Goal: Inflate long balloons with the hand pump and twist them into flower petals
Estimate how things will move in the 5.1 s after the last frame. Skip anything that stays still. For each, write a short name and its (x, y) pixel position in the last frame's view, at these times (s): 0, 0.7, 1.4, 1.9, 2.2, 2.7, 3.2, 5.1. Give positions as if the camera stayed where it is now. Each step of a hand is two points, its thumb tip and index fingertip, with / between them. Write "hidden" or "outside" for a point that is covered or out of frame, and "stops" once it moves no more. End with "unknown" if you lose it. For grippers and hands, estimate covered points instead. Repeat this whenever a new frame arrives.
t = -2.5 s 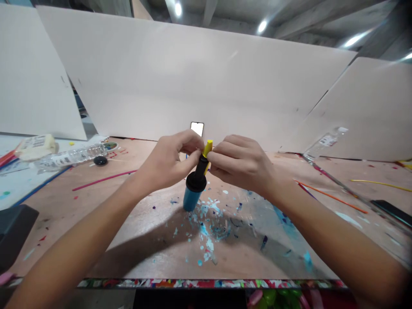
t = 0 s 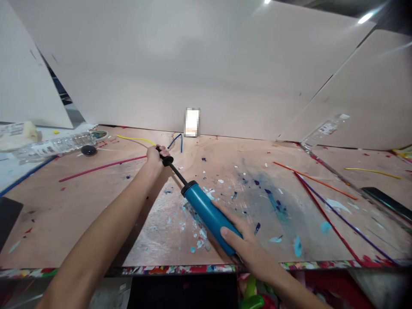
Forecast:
blue hand pump: (202, 206) (199, 215) (194, 231) (196, 228) (207, 228) (211, 204) (221, 210) (221, 210)
yellow long balloon: (136, 140) (155, 143) (154, 154) (147, 152) (143, 152) (171, 184) (211, 179) (187, 192)
left hand: (162, 147)/(159, 148) (170, 164)/(171, 167) (173, 168)/(173, 171) unknown
right hand: (221, 230)/(214, 204) (221, 228)/(211, 209) (207, 254)/(205, 215) (210, 252)/(209, 215) (226, 261)/(223, 221) (213, 214)/(213, 186) (217, 175)/(223, 188) (206, 188)/(210, 197)

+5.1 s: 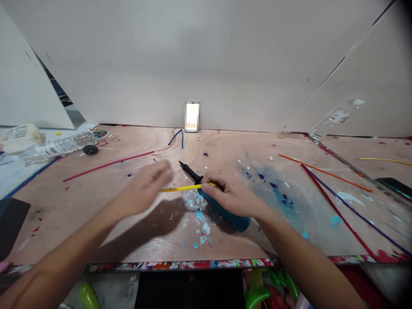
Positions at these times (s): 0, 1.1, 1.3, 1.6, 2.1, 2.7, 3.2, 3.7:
yellow long balloon: (187, 188) (188, 150) (179, 158) (191, 190) (197, 183) (211, 165) (203, 191) (210, 200)
left hand: (168, 171)/(157, 178) (94, 146)/(90, 154) unknown
right hand: (206, 184)/(211, 193) (278, 145)/(281, 156) (240, 155)/(244, 164) (197, 186)/(200, 194) (204, 180)/(208, 191) (247, 150)/(254, 164) (210, 180)/(220, 196) (197, 203)/(208, 203)

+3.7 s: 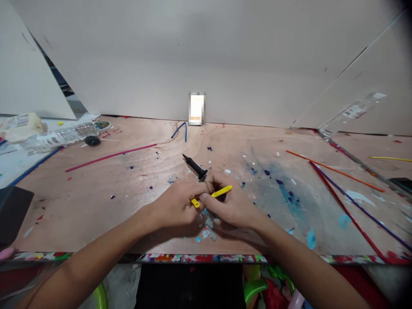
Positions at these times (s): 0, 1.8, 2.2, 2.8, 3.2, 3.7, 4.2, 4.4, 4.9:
blue hand pump: (201, 173) (201, 173) (231, 179) (234, 173) (237, 173) (240, 173) (233, 174) (216, 169) (208, 186)
yellow long balloon: (216, 194) (197, 177) (148, 146) (163, 154) (161, 157) (164, 155) (170, 160) (181, 129) (197, 140)
left hand: (201, 202)/(203, 206) (180, 159)/(178, 153) (163, 163)/(162, 167) (184, 178)/(180, 186) (186, 182)/(181, 187) (186, 181)/(182, 187) (187, 158)/(186, 156) (199, 107)/(197, 109) (230, 106)/(232, 109)
right hand: (202, 197)/(214, 197) (211, 176)/(210, 165) (222, 187)/(216, 169) (211, 178)/(211, 173) (210, 179)/(210, 173) (211, 180)/(212, 174) (209, 170)/(207, 166) (201, 150)/(196, 148) (242, 109)/(236, 107)

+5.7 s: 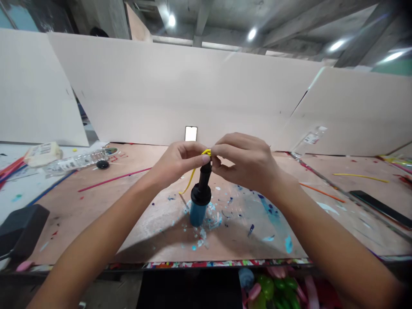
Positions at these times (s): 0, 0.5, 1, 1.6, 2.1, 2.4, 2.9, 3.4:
yellow long balloon: (192, 174) (188, 188) (197, 182) (213, 151) (212, 150) (208, 156) (210, 153) (188, 142)
left hand: (211, 159)/(213, 157) (202, 158)/(206, 158) (205, 158)/(210, 157) (200, 169)/(205, 172) (205, 159)/(216, 162) (212, 158)/(219, 167) (209, 159)/(218, 159) (186, 142)/(190, 148)
right hand: (218, 154)/(215, 161) (219, 155)/(213, 161) (219, 157)/(215, 163) (220, 170)/(224, 180) (218, 169)/(215, 176) (217, 167)/(213, 169) (198, 213)/(198, 198) (192, 212)/(194, 201)

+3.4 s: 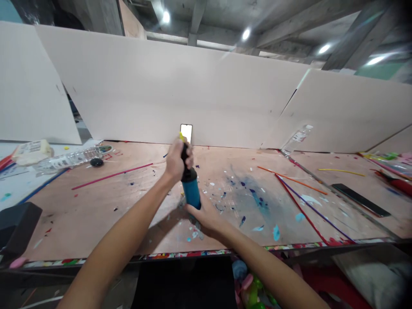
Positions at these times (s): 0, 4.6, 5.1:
blue hand pump: (191, 186) (185, 226) (172, 248)
yellow long balloon: (182, 138) (150, 139) (128, 129)
left hand: (180, 138)/(184, 144) (174, 173)/(173, 174) (157, 161)/(156, 163)
right hand: (187, 205)/(189, 195) (197, 238)/(173, 240) unknown

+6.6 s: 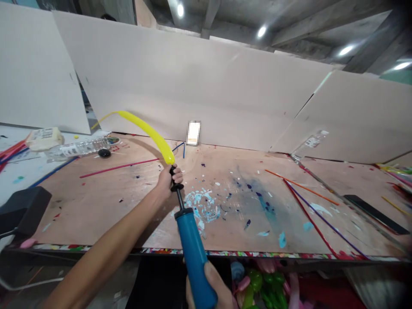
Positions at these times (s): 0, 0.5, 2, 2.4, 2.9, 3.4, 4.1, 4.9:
yellow long balloon: (147, 128) (159, 135) (237, 111) (234, 125) (234, 140) (213, 162) (195, 199) (201, 178)
left hand: (177, 164)/(176, 167) (189, 176)/(188, 179) (203, 192)/(198, 197) (199, 198)/(195, 201) (201, 212)/(195, 215) (156, 155)/(155, 157) (156, 151)/(153, 157) (142, 146)/(138, 153)
right hand: (207, 254)/(187, 263) (200, 231)/(179, 243) (206, 162)/(207, 168) (206, 166)/(208, 171) (209, 162)/(212, 168) unknown

